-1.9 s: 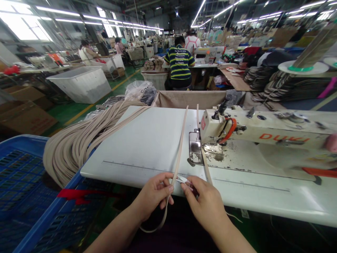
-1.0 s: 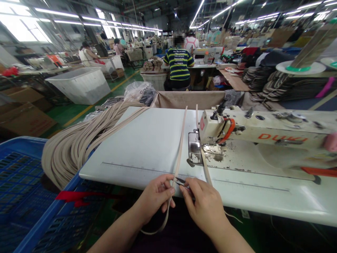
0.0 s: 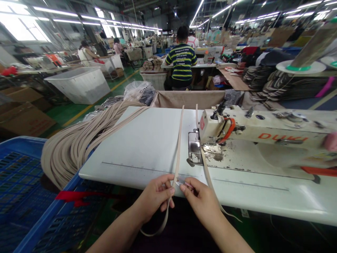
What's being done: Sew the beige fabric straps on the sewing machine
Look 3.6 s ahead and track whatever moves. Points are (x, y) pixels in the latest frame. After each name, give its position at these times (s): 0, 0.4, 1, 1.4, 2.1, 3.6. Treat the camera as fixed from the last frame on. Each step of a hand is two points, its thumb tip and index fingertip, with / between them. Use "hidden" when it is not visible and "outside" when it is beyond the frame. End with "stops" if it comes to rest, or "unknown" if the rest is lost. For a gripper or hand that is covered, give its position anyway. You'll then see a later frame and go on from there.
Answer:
metal thread snips: (183, 185) (183, 185) (183, 182) (183, 182) (181, 182) (190, 181)
left hand: (178, 188)/(178, 180) (178, 189)/(178, 179) (178, 189)/(178, 179) (179, 188)/(179, 179) (178, 189)/(178, 178) (177, 186)/(177, 188)
right hand: (181, 185)/(185, 192) (182, 184)/(186, 193) (185, 183)/(186, 185) (186, 185)/(185, 185) (181, 181)/(184, 192) (179, 182)/(180, 178)

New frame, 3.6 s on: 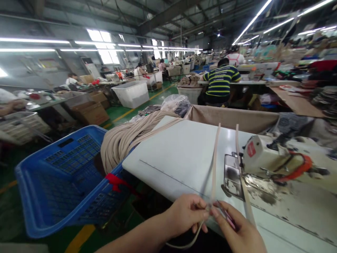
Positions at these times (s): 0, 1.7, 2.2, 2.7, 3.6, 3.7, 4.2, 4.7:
metal thread snips: (226, 215) hidden hidden (212, 185) (202, 200) (202, 200) (201, 198) (199, 195)
beige fabric strap: (212, 202) hidden hidden (202, 178) (191, 184) (191, 185) (192, 189) (188, 192)
beige fabric strap: hidden hidden (116, 147) (132, 142) (152, 159) (153, 160) (162, 170) (160, 172)
left hand: (212, 214)/(210, 216) (122, 141)/(121, 139) (122, 143)/(120, 144) (134, 142)/(136, 144) (161, 166)/(160, 169) (165, 169)/(164, 172) (181, 182)/(183, 177) (183, 190)/(183, 188)

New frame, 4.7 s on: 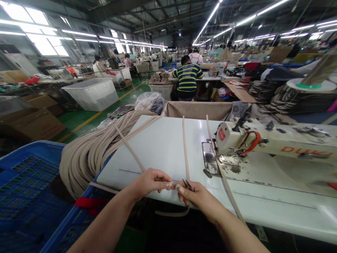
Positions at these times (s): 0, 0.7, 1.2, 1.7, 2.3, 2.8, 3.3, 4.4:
beige fabric strap: (178, 186) (176, 191) (176, 195) stops
left hand: (173, 186)/(172, 183) (175, 192)/(175, 191) (174, 196)/(174, 195) stops
right hand: (177, 186)/(176, 195) (176, 192)/(175, 198) (174, 194)/(175, 203) stops

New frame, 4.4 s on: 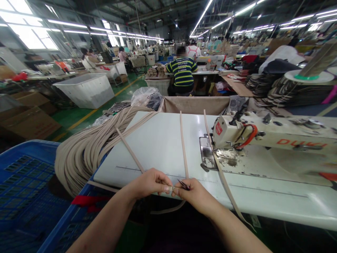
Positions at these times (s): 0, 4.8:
beige fabric strap: (145, 175) (72, 146)
left hand: (172, 192)/(172, 190) (86, 141)/(84, 143)

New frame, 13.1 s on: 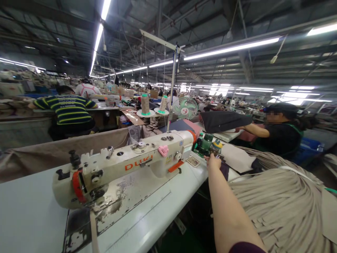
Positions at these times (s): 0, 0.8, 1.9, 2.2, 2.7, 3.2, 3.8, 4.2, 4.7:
beige fabric strap: (94, 228) hidden (94, 235) (92, 233) (91, 224) (91, 223) (91, 233) (88, 228) (86, 218)
right hand: (212, 150)/(213, 151) (162, 188)/(159, 187) (154, 194)/(152, 193) (155, 195)/(152, 194) (156, 195)/(152, 196) (155, 195)/(152, 194) (153, 193)/(151, 191) stops

